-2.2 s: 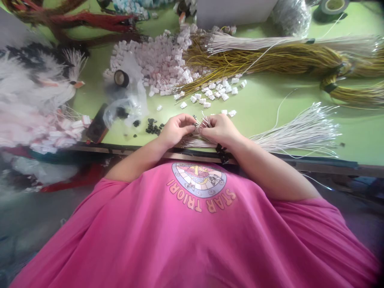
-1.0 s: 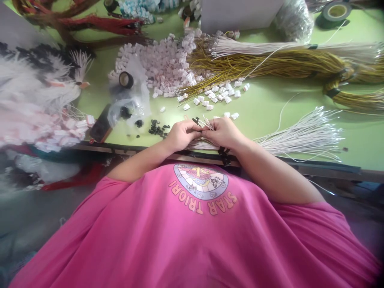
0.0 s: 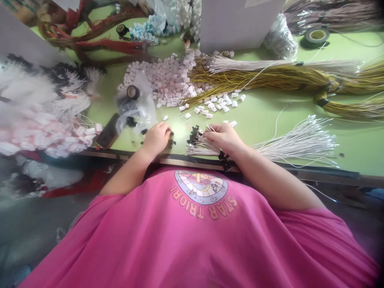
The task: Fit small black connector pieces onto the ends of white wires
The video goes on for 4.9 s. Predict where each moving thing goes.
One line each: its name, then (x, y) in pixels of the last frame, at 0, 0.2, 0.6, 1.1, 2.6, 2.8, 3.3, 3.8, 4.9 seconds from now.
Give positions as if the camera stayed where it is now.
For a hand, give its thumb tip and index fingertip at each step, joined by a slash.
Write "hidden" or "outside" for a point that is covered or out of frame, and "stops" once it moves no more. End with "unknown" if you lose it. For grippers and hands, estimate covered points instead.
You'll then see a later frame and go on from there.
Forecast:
left hand: (168, 132)/(170, 132) (172, 131)/(174, 131) (196, 135)/(199, 133) (197, 137)/(197, 133) (194, 141)/(195, 139) (173, 132)/(176, 127) (179, 134)/(178, 133) (199, 137)/(197, 134) (201, 139)/(200, 136)

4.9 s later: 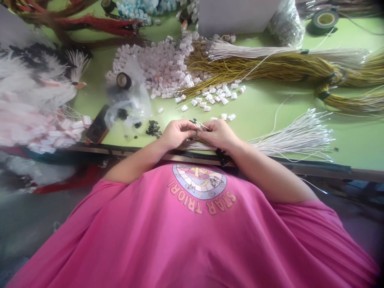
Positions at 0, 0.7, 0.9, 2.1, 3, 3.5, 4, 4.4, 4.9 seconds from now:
left hand: (198, 134)/(197, 130) (170, 125)/(176, 121) (157, 124)/(162, 122) (195, 127)/(194, 126) (194, 128)/(192, 126) (195, 129)/(194, 127) (196, 130)/(196, 127) (192, 129)/(192, 127) (159, 121)/(161, 123)
right hand: (197, 134)/(203, 139) (201, 132)/(200, 133) (202, 133)/(200, 132) (200, 130)/(199, 136) (204, 132)/(201, 134) (203, 129)/(201, 134) (199, 128)/(199, 132) (201, 127)/(199, 130) (206, 129)/(200, 128)

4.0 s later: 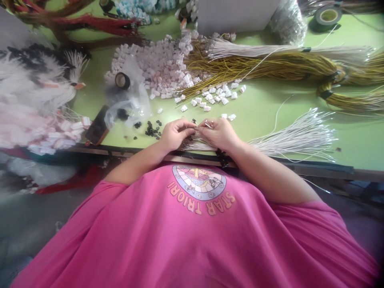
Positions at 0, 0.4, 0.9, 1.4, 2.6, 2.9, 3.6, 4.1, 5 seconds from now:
left hand: (196, 130)/(195, 128) (191, 129)/(192, 127) (159, 121)/(160, 123) (157, 119)/(161, 118) (193, 131)/(193, 128) (195, 132)/(193, 128) (161, 124)/(166, 122) (173, 125)/(176, 122) (196, 129)/(196, 127)
right hand: (199, 128)/(198, 132) (200, 128)/(199, 130) (206, 130)/(200, 128) (206, 133)/(202, 133) (201, 132)/(200, 135) (200, 132)/(200, 135) (201, 133)/(199, 131) (204, 133)/(202, 135) (199, 130)/(201, 137)

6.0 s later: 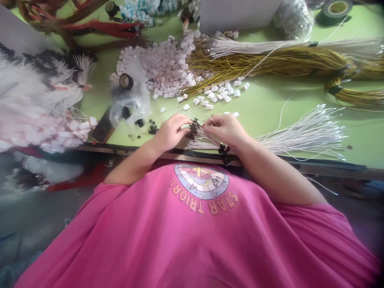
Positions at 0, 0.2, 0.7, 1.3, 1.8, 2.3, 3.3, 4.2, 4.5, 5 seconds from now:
left hand: (188, 128)/(191, 125) (166, 124)/(169, 122) (182, 129)/(184, 125) (197, 130)/(195, 125) (196, 130)/(196, 125) (197, 130)/(195, 126) (197, 132)/(200, 130) (172, 128)/(173, 127) (188, 131)/(189, 129) (200, 127)/(199, 128)

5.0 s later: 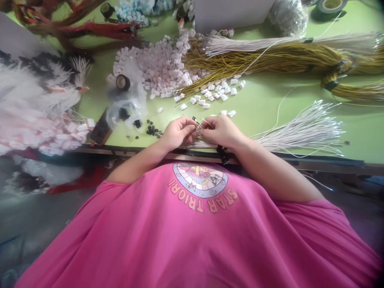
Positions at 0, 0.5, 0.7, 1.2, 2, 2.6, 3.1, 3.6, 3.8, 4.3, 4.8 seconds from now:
left hand: (198, 126)/(196, 127) (198, 133)/(196, 130) (197, 133)/(197, 130) (197, 132)/(200, 131) (194, 136)/(196, 134) (150, 120)/(152, 121) (191, 132)/(189, 130) (197, 129)/(194, 123) (197, 126)/(194, 122) (195, 124)/(193, 124) (197, 131)/(194, 126)

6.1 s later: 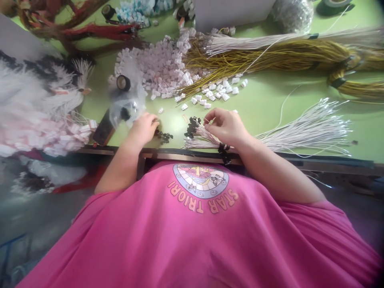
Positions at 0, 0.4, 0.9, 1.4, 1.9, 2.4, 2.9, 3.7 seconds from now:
bundle of white wires: (283, 137) (282, 137) (283, 137) (283, 136) (281, 137) (278, 141) (260, 125) (260, 129)
left hand: (158, 122)/(159, 121) (163, 120)/(164, 120) (199, 130)/(195, 125) (200, 131)/(196, 128) (198, 127)/(195, 126) (170, 128)/(171, 125) (164, 131)/(165, 129) (169, 133)/(173, 134)
right hand: (209, 127)/(206, 124) (204, 129)/(201, 127) (205, 130)/(202, 132) (205, 130)/(201, 133) (206, 126)/(203, 127) (206, 144)/(203, 144) (223, 126)/(221, 127) (191, 126)/(194, 128)

